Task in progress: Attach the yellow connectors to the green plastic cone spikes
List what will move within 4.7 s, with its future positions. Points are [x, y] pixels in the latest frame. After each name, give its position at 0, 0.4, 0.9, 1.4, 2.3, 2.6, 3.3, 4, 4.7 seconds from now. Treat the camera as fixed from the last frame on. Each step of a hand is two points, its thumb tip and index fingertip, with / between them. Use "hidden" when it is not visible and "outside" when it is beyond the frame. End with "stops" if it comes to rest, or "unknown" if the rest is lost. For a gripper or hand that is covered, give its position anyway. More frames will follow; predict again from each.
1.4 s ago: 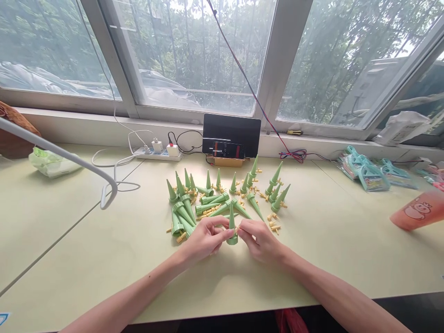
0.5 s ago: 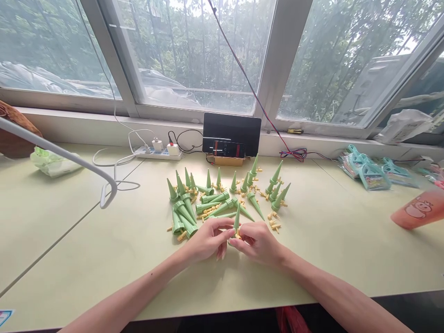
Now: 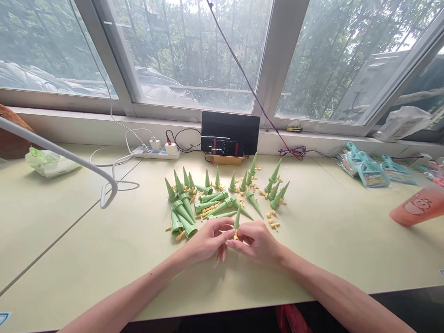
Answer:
green plastic cone spike with yellow fitting: [237, 223] [229, 220] [226, 224] [227, 232] [227, 238] stops
left hand: [239, 231]/[242, 236] [232, 222]/[230, 224] [230, 225]/[226, 225] [226, 224]/[224, 233] [229, 224]/[230, 231] [212, 208]/[215, 205] [208, 209]/[217, 211] [212, 208]/[214, 217] [210, 205]/[215, 205]
right hand: [229, 241]/[245, 247] [233, 232]/[251, 242] [234, 229]/[248, 239] [234, 233]/[246, 242] [239, 228]/[237, 235] [240, 220]/[243, 227] [239, 224]/[246, 236] [237, 233]/[246, 243] [236, 232]/[241, 245]

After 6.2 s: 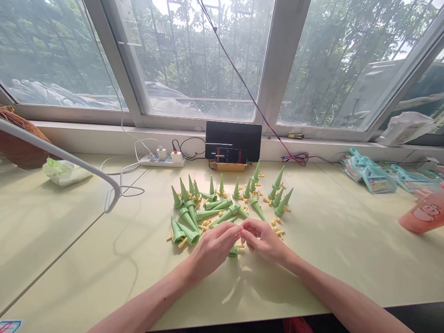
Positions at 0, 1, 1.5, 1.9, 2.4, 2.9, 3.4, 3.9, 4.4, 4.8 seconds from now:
green plastic cone spike with yellow fitting: [233, 250] [233, 250] [233, 250] [234, 246] [235, 243] [235, 244] [235, 244] [236, 243] [238, 239] [227, 219]
small yellow connector pin: [241, 228] [245, 218] [246, 218] [245, 217] [245, 217] [244, 217] [244, 218] [245, 218] [247, 217] [250, 217]
left hand: [236, 236]/[245, 231] [233, 230]/[227, 241] [239, 238]/[230, 248] unknown
right hand: [239, 230]/[240, 238] [248, 216]/[249, 223] [249, 215]/[250, 222] [249, 215]/[250, 221] [249, 216]/[250, 222] [247, 218]/[248, 222] [247, 219]/[248, 223] [247, 219]/[248, 223] [249, 221]/[249, 220] [253, 217]/[253, 218]

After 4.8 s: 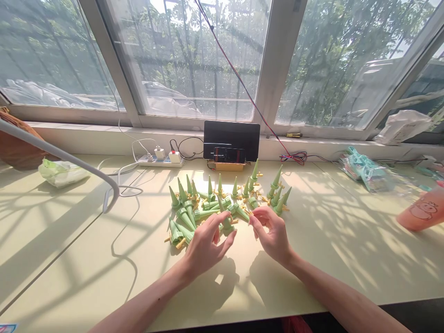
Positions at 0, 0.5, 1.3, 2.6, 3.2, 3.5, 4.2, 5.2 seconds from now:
small yellow connector pin: [248, 216] [243, 222] [240, 224] [239, 226] stops
left hand: [232, 231]/[232, 217] [227, 227]/[231, 214] [227, 228]/[236, 215] [232, 234]/[239, 221] stops
right hand: [251, 217]/[251, 218] [248, 227]/[247, 228] [245, 229]/[244, 230] [244, 230]/[241, 229] [242, 232]/[240, 228] stops

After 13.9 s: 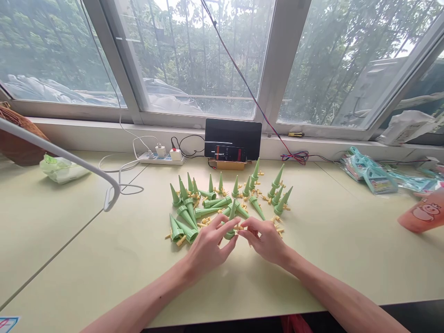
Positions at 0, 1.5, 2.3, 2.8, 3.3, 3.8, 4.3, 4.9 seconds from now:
right hand: [241, 230]/[242, 234] [242, 229]/[245, 233] [241, 230]/[242, 231] [241, 229]/[245, 234] [242, 229]/[249, 237] stops

